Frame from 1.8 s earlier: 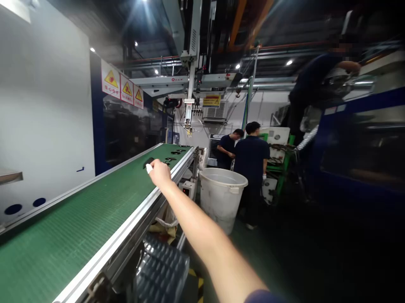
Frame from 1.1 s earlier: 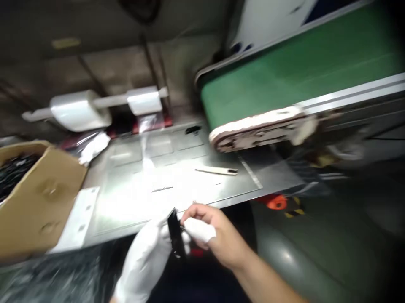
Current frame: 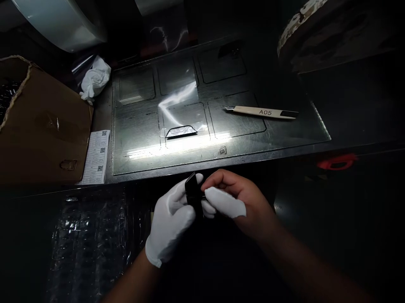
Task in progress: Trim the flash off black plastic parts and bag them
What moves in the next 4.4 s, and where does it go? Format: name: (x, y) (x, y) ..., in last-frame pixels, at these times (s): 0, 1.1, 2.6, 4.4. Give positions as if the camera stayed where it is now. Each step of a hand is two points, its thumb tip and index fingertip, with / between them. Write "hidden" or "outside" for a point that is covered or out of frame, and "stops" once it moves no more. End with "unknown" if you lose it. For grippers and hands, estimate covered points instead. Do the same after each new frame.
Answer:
glossy black plastic part: (194, 194) (192, 191) (194, 210) hidden
beige trimming knife marked A05: (261, 112) (261, 112) (261, 112) (250, 119)
left hand: (196, 198)/(201, 177) (189, 186)/(192, 193) (186, 212)/(195, 188) unknown
right hand: (203, 194)/(204, 192) (204, 188)/(204, 188) (217, 206)/(210, 181) (278, 120)/(250, 107)

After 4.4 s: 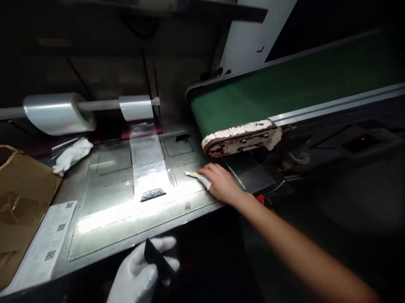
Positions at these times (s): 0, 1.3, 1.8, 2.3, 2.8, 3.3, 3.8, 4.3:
glossy black plastic part: hidden (148, 280) (148, 281) (151, 275) (152, 271) (163, 273) (164, 279) (164, 280)
beige trimming knife marked A05: (201, 177) (170, 262) (168, 263) (167, 262) (170, 272) (175, 243) (170, 249) (172, 246)
right hand: (215, 178)/(199, 170) outside/(172, 278) outside/(179, 273) (174, 302)/(179, 272) outside/(179, 277) (197, 239)/(168, 231) (185, 246)/(165, 245) (188, 242)/(171, 241)

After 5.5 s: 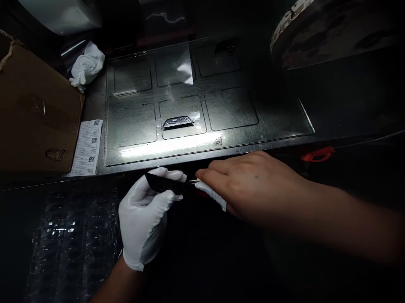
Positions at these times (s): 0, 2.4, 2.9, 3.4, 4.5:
glossy black plastic part: (166, 184) hidden hidden (196, 192) (210, 93)
glossy black plastic part: (178, 122) (178, 122) (178, 122) (178, 122) (180, 114)
beige trimming knife marked A05: (196, 181) (280, 98) stops
red air blow gun: (318, 155) (293, 204) (368, 172) (322, 157) (331, 143)
right hand: (220, 185)/(205, 183) (291, 222)/(292, 216) (348, 167)/(344, 156) (311, 157)/(311, 155) (228, 132)/(231, 135)

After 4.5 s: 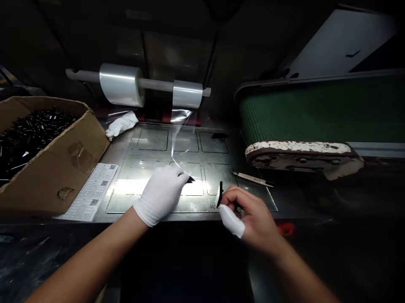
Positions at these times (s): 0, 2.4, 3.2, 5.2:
glossy black plastic part: (220, 194) (182, 181) stops
glossy black plastic part: (187, 178) (189, 190) (189, 190) outside
beige trimming knife marked A05: (252, 178) (214, 181) hidden hidden
left hand: (188, 180)/(193, 180) (177, 189)/(178, 175) (166, 187)/(170, 179) outside
right hand: (223, 206)/(225, 210) (229, 191)/(209, 177) unknown

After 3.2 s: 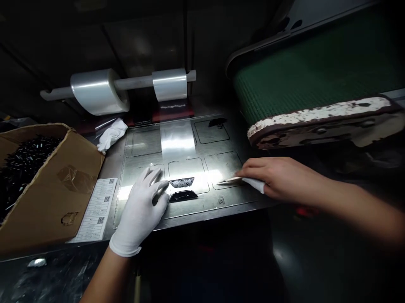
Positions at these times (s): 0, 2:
glossy black plastic part: (184, 196) (15, 275)
left hand: (167, 193)/(170, 184) (22, 271)/(16, 274)

